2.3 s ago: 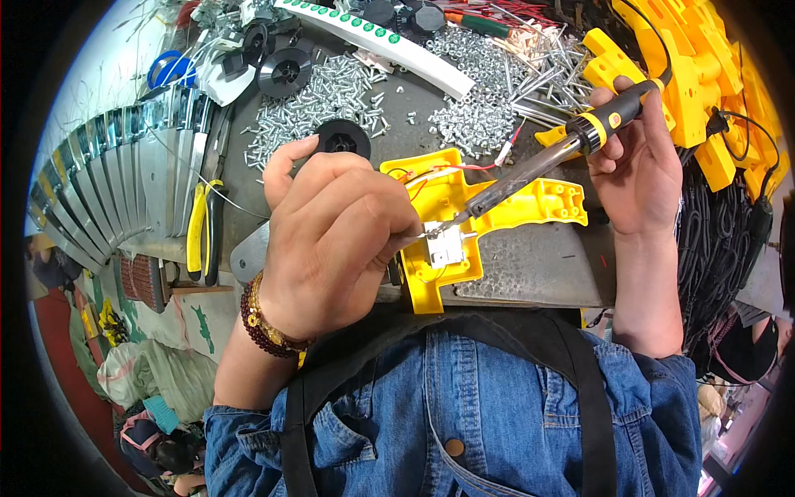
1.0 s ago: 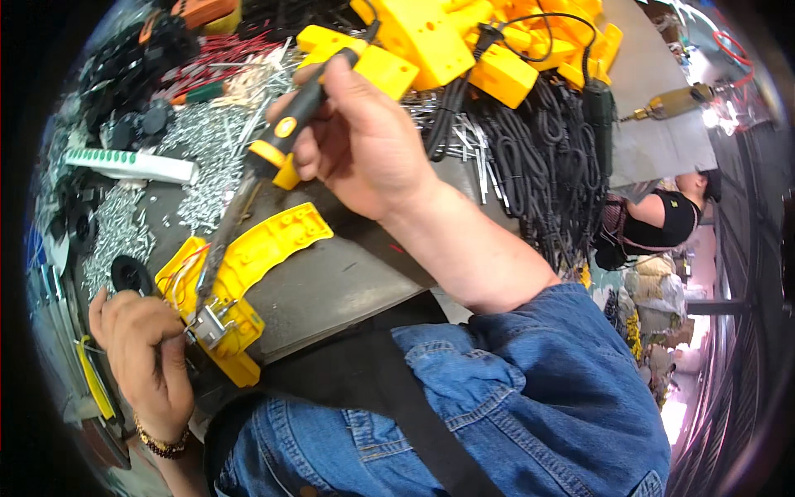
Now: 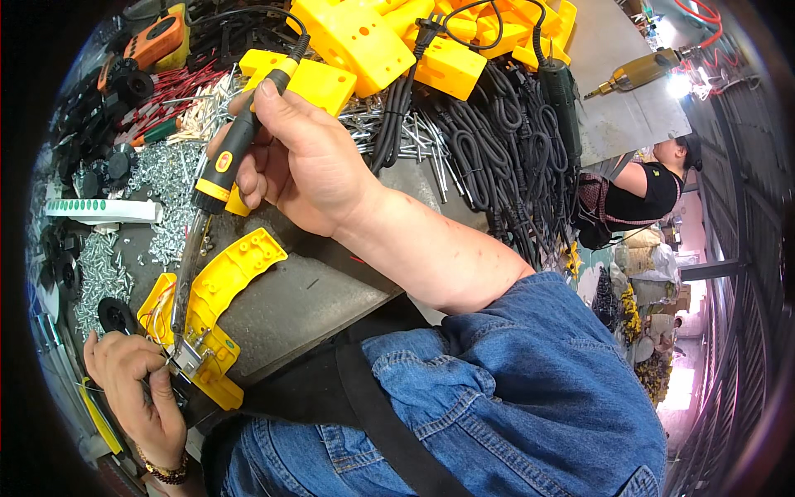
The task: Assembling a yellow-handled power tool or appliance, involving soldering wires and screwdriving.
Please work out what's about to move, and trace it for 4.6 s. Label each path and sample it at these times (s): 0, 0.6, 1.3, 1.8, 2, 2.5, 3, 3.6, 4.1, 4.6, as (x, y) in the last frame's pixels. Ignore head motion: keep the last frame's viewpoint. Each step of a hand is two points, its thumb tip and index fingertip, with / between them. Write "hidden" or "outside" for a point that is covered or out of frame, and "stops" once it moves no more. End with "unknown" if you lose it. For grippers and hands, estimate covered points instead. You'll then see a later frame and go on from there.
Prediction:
black and yellow soldering iron: (210, 199) (210, 199) (210, 199) (210, 199) (208, 199) (208, 200) (210, 199) (221, 195) (256, 170) (264, 163)
thin solder wire: (168, 359) (169, 358) (168, 359) (168, 358) (168, 358) (167, 359) (169, 360) (94, 357) hidden hidden
left hand: (152, 360)/(149, 367) (152, 360)/(150, 365) (151, 361)/(149, 367) (151, 361)/(150, 366) (150, 363)/(150, 367) (149, 365)/(148, 365) (153, 369)/(151, 365) (114, 405)/(106, 394) (110, 382)/(100, 370) (100, 398)/(96, 396)
right hand: (275, 80)/(245, 109) (273, 84)/(238, 110) (272, 85)/(238, 112) (273, 83)/(239, 112) (272, 82)/(239, 112) (272, 83)/(236, 115) (271, 84)/(235, 115) (278, 79)/(241, 106) (307, 67)/(257, 94) (310, 67)/(260, 89)

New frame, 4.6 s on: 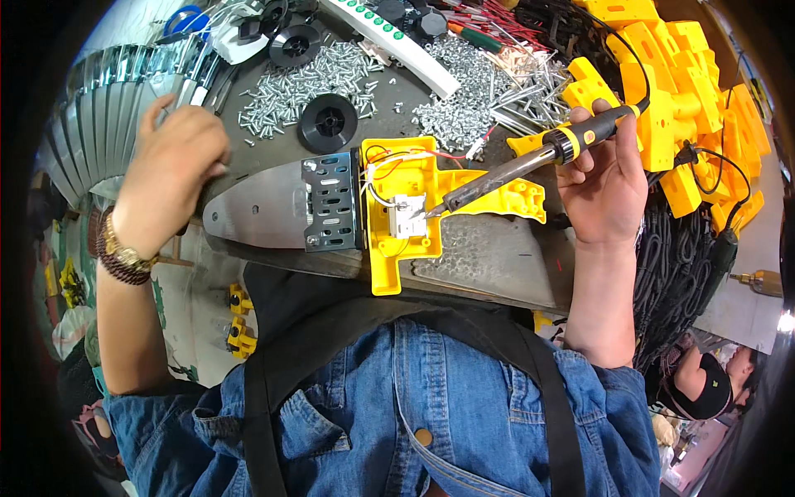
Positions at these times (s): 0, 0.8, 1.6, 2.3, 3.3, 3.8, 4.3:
black and yellow soldering iron: (559, 145) (541, 148) (541, 149) (543, 150) (541, 151) (539, 151) (536, 158)
bundled black power cord: hidden hidden hidden hidden (468, 159) (469, 162) (462, 176)
thin solder wire: (205, 77) (235, 63) stops
left hand: (209, 161)/(210, 154) (337, 230)/(346, 216) (352, 226)/(365, 217) (455, 124)/(458, 106) (380, 176)/(384, 167) (375, 215)/(387, 203) (368, 232)/(381, 214)
right hand: (637, 122)/(599, 101) (615, 115)/(576, 101) stops

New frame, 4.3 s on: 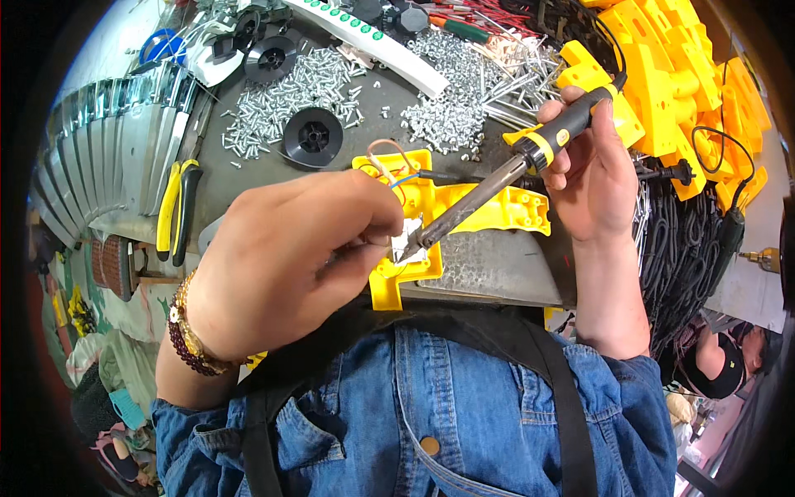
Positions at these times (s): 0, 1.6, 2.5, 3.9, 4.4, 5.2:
black and yellow soldering iron: (533, 152) (533, 150) (539, 150) outside hidden hidden
bundled black power cord: (457, 178) (460, 177) hidden (601, 183) (593, 182) (584, 183)
right hand: (613, 104)/(570, 89) (616, 104)/(569, 91) (605, 104)/(573, 96) outside (462, 285)/(447, 263) (456, 283)/(440, 261)

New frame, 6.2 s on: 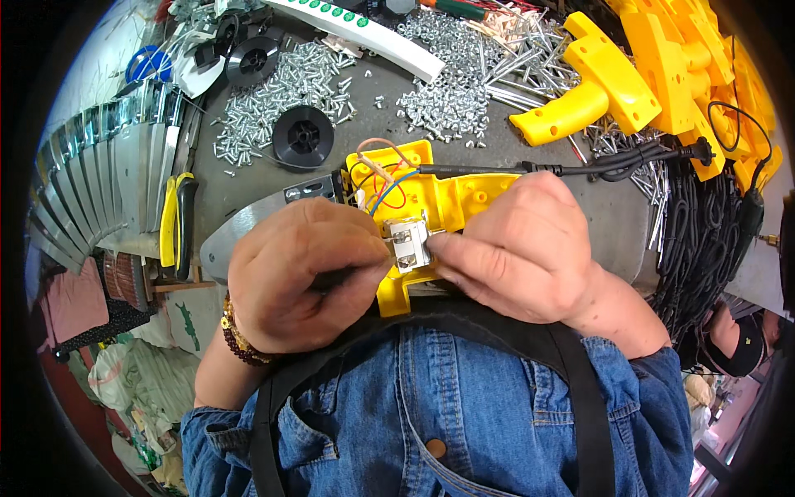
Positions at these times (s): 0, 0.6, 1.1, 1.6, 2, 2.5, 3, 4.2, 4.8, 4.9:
white thermostat switch: (410, 244) (407, 244) (398, 234) (393, 242) (396, 241) (397, 247) (394, 247) (389, 239) (396, 235) (398, 234)
left hand: (370, 262)/(366, 258) (351, 249)/(347, 211) (341, 257)/(350, 244) (347, 279)/(366, 260) (322, 230)/(335, 193) (335, 221)/(362, 199) (348, 246)/(360, 233) (336, 233)/(355, 228) (355, 232)/(359, 227) (349, 234)/(352, 211)
right hand: (458, 280)/(447, 246) (431, 264)/(424, 215) (418, 260)/(426, 220) (413, 266)/(413, 219) (418, 270)/(425, 229) (420, 271)/(432, 235) (420, 272)/(435, 237) (409, 272)/(436, 242) (406, 266)/(429, 231) (406, 274)/(428, 230)

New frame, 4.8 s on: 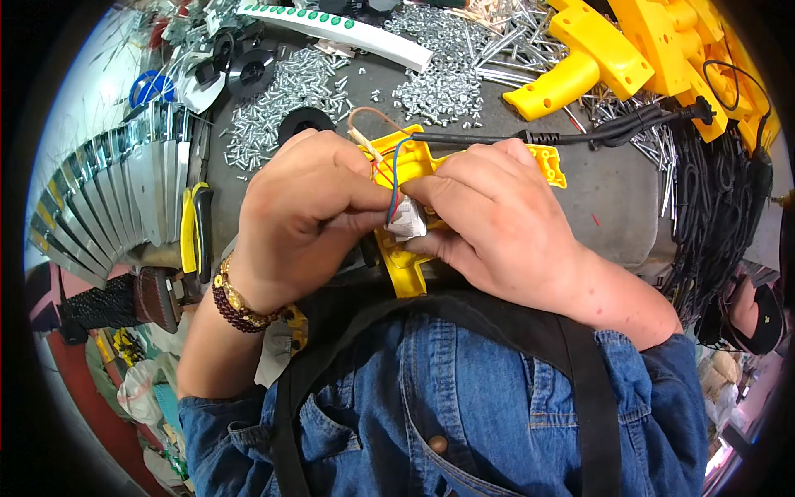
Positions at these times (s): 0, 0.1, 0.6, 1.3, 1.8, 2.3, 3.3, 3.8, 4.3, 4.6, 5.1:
yellow tool housing with metal plate: (400, 196) (400, 196) (409, 202) (411, 202) (413, 202) (404, 207) (416, 204) (417, 201) (418, 205) (417, 206) (408, 205)
white thermostat switch: (406, 219) (408, 218) (422, 207) (411, 218) (412, 221) (415, 223) (424, 219) (431, 221) (433, 222) (433, 227) (422, 224)
left hand: (367, 219)/(369, 212) (360, 221)/(360, 197) (399, 262)/(373, 205) unknown
right hand: (419, 248)/(437, 212) (419, 256)/(435, 211) (411, 241)/(418, 186) (436, 193)/(406, 153) (444, 237)/(404, 197) (451, 230)/(404, 203) (456, 229)/(416, 201) (460, 224)/(427, 197) (467, 225)/(431, 198) (463, 229)/(422, 203) (464, 233)/(425, 169)

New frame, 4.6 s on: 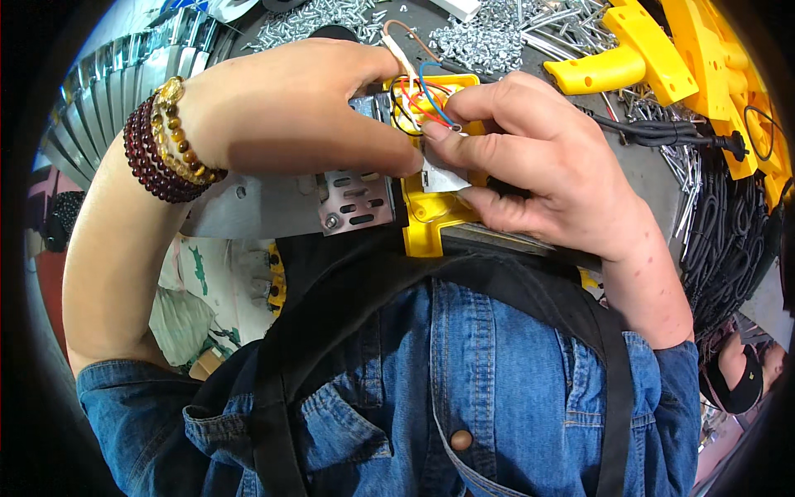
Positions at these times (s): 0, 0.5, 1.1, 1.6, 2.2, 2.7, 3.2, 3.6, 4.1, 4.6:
yellow tool housing with metal plate: (430, 154) (425, 146) (423, 137) (427, 141) (465, 153) (490, 176) (404, 155) (393, 201) (437, 191) (427, 195)
white thermostat switch: (443, 170) (431, 170) (426, 169) (443, 173) (448, 192) (465, 227) hidden hidden hidden hidden
bundled black power cord: (647, 132) (647, 132) (647, 132) (647, 132) (652, 135) (639, 139) (679, 147) (637, 151) (634, 152) (616, 153)
black electric screwdriver: (781, 226) (781, 226) (781, 226) (781, 226) (781, 226) (781, 226) (781, 226) (771, 239) hidden hidden
left hand: (377, 160)/(396, 95) (405, 186)/(420, 98) (417, 179)/(421, 76) (423, 180)/(437, 84) (397, 218)/(429, 72) (381, 240)/(425, 63) (358, 202)/outside (344, 217)/(322, 117) (410, 204)/(426, 173) (439, 262)/(443, 214)
right hand: (475, 183)/(437, 139) (475, 188)/(448, 102) (466, 194)/(469, 145) (478, 195)/(480, 142) (485, 204)/(508, 183) (489, 226)/(498, 228) (613, 313)/(646, 271) (760, 255)/(776, 253) unknown

